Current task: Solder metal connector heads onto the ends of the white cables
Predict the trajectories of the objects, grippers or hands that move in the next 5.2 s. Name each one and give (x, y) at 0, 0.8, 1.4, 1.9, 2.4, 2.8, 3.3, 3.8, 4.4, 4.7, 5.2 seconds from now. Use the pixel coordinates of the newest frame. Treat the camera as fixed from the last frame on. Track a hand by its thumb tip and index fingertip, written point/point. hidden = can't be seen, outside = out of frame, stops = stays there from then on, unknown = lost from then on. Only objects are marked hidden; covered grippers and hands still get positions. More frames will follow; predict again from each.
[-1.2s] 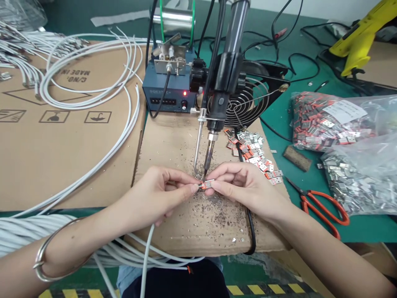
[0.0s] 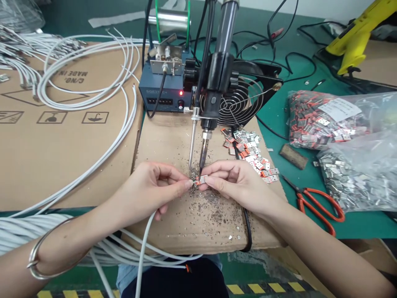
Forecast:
white cable: (146, 232) (148, 231) (148, 232) (148, 232) outside hidden hidden hidden hidden hidden hidden
metal and orange connector head: (202, 180) (204, 180) (204, 180) (203, 181) (236, 242) hidden hidden hidden hidden hidden hidden
white cable: (100, 161) (100, 161) (100, 161) (100, 161) (100, 161) (100, 161) (114, 152) (156, 237) (204, 256) (197, 256) (202, 254)
left hand: (192, 187)/(188, 193) (194, 189)/(191, 193) (192, 188)/(191, 194) (191, 187)/(190, 194) (219, 254)/(209, 258) outside (94, 167)/(82, 176) unknown
right hand: (200, 180)/(200, 179) (202, 181)/(200, 179) (202, 183)/(202, 180) (201, 182)/(200, 180) (238, 250)/(232, 244) (327, 282)/(305, 264) unknown

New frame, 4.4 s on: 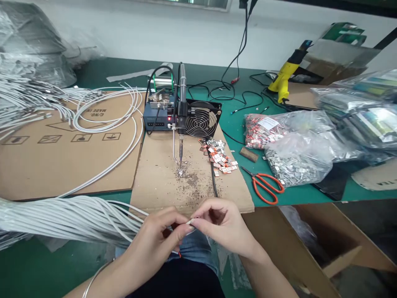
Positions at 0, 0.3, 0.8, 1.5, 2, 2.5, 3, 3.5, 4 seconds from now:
white cable: (189, 223) (184, 224) (187, 221) (183, 222) (183, 216) (185, 217) (180, 213) (183, 212) (148, 225)
left hand: (193, 226)/(192, 240) (185, 228)/(189, 236) (184, 220)/(189, 226) (180, 221)/(182, 238) (186, 213)/(179, 234) (184, 219)/(191, 225) (180, 215)/(185, 215) (186, 209)/(185, 215) (174, 188)/(170, 197)
right hand: (185, 228)/(189, 225) (214, 193)/(221, 207) (187, 223)/(192, 225) (184, 219)/(184, 220) (185, 214)/(187, 220) (187, 214)/(196, 223) (190, 201)/(193, 201) (182, 207)/(187, 213) (219, 166)/(219, 168)

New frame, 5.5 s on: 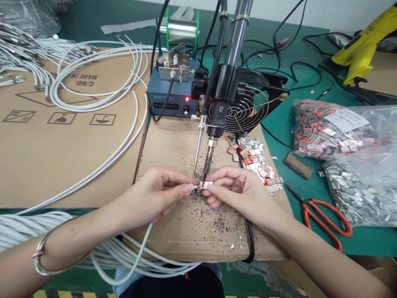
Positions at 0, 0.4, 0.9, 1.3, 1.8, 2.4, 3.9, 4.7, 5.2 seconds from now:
left hand: (195, 187)/(192, 203) (197, 186)/(192, 204) (194, 187)/(190, 202) (195, 187)/(194, 199) (194, 187)/(198, 189) (194, 187)/(198, 189) (196, 191)/(195, 196) stops
right hand: (203, 187)/(204, 185) (205, 188)/(206, 186) (205, 188)/(206, 186) (206, 186)/(207, 185) (205, 186)/(207, 185) (206, 187)/(206, 185) (207, 189)/(207, 186) (207, 189)/(207, 186) (203, 197)/(204, 187)

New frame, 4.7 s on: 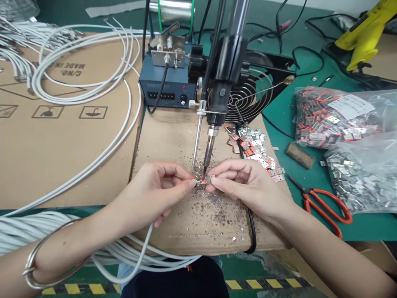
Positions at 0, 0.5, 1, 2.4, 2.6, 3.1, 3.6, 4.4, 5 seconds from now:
right hand: (207, 183)/(207, 179) (204, 191)/(204, 181) (205, 184)/(202, 180) (204, 186)/(201, 181) (204, 188)/(203, 182) (205, 184)/(202, 183) (208, 186)/(206, 183) (203, 194)/(203, 184) (203, 184)/(204, 183)

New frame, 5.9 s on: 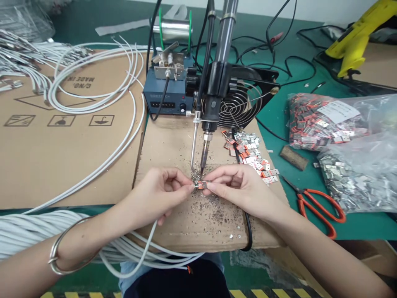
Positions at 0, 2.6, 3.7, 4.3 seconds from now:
white cable: (108, 156) outside (209, 286) (206, 273)
right hand: (200, 194)/(201, 186) outside/(264, 278) outside outside

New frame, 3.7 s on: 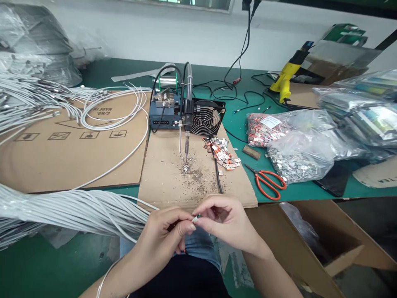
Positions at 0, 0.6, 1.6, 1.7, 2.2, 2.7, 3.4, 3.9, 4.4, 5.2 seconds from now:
white cable: (194, 220) (192, 211) (190, 220) (190, 220) (192, 219) (191, 216) (192, 211) (189, 218) (187, 218) (185, 215)
left hand: (194, 222)/(195, 237) (195, 213)/(191, 233) (194, 222)/(187, 244) (194, 222)/(188, 243) (194, 221)/(189, 242) (191, 219)/(192, 233) (192, 218)/(191, 230) (190, 223)/(188, 236) (187, 221)/(189, 231) (189, 219)/(190, 226)
right hand: (194, 223)/(192, 220) (193, 213)/(199, 222) (190, 223)/(186, 224) (193, 222)/(187, 223) (197, 219)/(188, 220) (196, 207)/(197, 224) (197, 199)/(204, 211) (192, 206)/(204, 215) (187, 219)/(187, 219) (197, 210)/(201, 214)

